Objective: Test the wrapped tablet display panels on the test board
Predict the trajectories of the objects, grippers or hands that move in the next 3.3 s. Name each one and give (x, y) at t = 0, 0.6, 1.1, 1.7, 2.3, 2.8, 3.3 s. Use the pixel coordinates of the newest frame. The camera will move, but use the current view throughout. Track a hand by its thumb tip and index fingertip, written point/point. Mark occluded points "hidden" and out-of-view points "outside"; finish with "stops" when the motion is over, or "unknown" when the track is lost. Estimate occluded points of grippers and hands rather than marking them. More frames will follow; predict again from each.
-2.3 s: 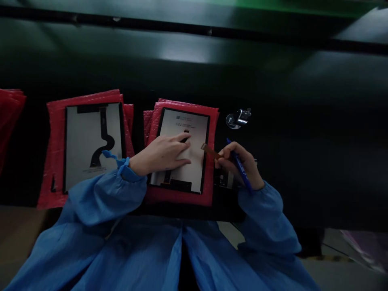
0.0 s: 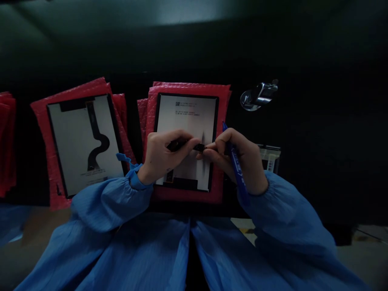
blue pen: (236, 166) (236, 165) (238, 168) (211, 190) (268, 197) (333, 206) (285, 166)
tablet display panel: (186, 142) (186, 142) (186, 142) (184, 142) (180, 126) (176, 109) (177, 133)
left hand: (200, 139)/(194, 144) (201, 143)/(195, 147) (205, 147)/(198, 151) (163, 144)/(146, 155) (189, 151)/(185, 166) (136, 103)/(152, 101) (147, 112)/(170, 119)
right hand: (201, 152)/(221, 154) (200, 153)/(221, 154) (201, 158)/(223, 159) (196, 184)/(192, 180) unknown

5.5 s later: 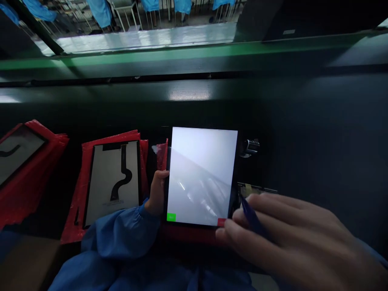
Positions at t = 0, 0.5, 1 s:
blue pen: (252, 217) (246, 244) (266, 187)
right hand: (245, 221)/(228, 227) (244, 242)/(225, 253) (227, 160)/(238, 174)

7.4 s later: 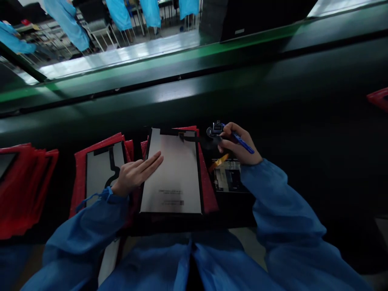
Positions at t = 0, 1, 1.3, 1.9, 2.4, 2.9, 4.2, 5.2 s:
blue pen: (240, 141) (204, 169) (204, 169) (217, 160) (216, 160) (237, 167) (213, 173) (204, 166)
tablet display panel: (172, 171) (174, 170) (174, 170) (174, 170) (132, 173) (107, 172) stops
red bubble-wrap sleeve: (181, 171) (181, 171) (181, 171) (181, 171) (137, 174) (108, 172) stops
orange ribbon cable: (219, 162) hidden hidden (196, 159) (194, 160) (179, 174) (184, 171) (183, 163)
left hand: (151, 163)/(164, 159) (187, 170)/(185, 172) (185, 169)/(183, 171) (146, 168)/(148, 174) (107, 168)/(105, 167) (66, 170)/(65, 172) (164, 151)/(167, 147) (177, 167)/(179, 194)
right hand: (215, 140)/(229, 135) (184, 171)/(199, 168) (183, 170)/(201, 168) (194, 159)/(209, 158) (194, 159)/(208, 158) (223, 157)/(217, 144) (195, 171)/(200, 168) (181, 163)/(196, 164)

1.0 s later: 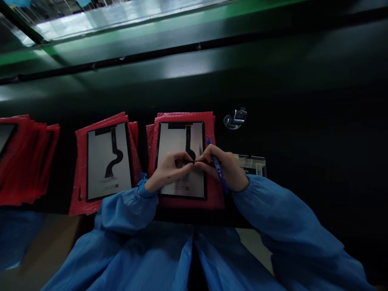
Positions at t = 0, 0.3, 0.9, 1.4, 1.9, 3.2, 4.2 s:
blue pen: (218, 166) (218, 166) (236, 157) (234, 156) (269, 173) (227, 170) (220, 164)
tablet display panel: (181, 160) (181, 160) (181, 160) (135, 159) (109, 155) stops
red bubble-wrap sleeve: (185, 162) (185, 162) (185, 162) (140, 160) (109, 156) stops
orange ribbon cable: hidden hidden (210, 154) (207, 154) (187, 167) (192, 163) (195, 157)
left hand: (196, 164)/(193, 165) (195, 163)/(192, 164) (150, 155)/(151, 162) (107, 153)/(106, 150) (61, 152)/(62, 153) (171, 139)/(175, 134) (187, 162)/(186, 192)
right hand: (193, 165)/(211, 163) (193, 165)/(213, 164) (207, 152)/(225, 154) (206, 152)/(223, 153) (250, 158)/(242, 138) (205, 165)/(210, 162) (192, 157)/(209, 159)

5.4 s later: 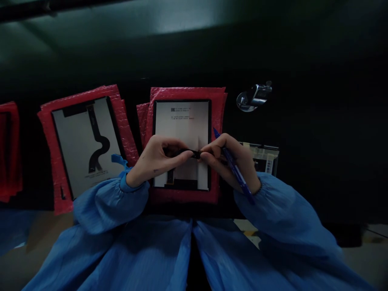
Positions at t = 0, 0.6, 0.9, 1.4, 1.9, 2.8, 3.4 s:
left hand: (194, 152)/(189, 157) (194, 151)/(189, 155) (194, 153)/(190, 159) (195, 157)/(193, 162) (196, 158)/(194, 164) (194, 159)/(196, 164) (185, 151)/(181, 160)
right hand: (197, 157)/(218, 158) (198, 155)/(218, 159) (197, 155)/(217, 159) (196, 159)/(213, 162) (195, 157)/(217, 162) (198, 159)/(219, 163) (206, 154)/(222, 153)

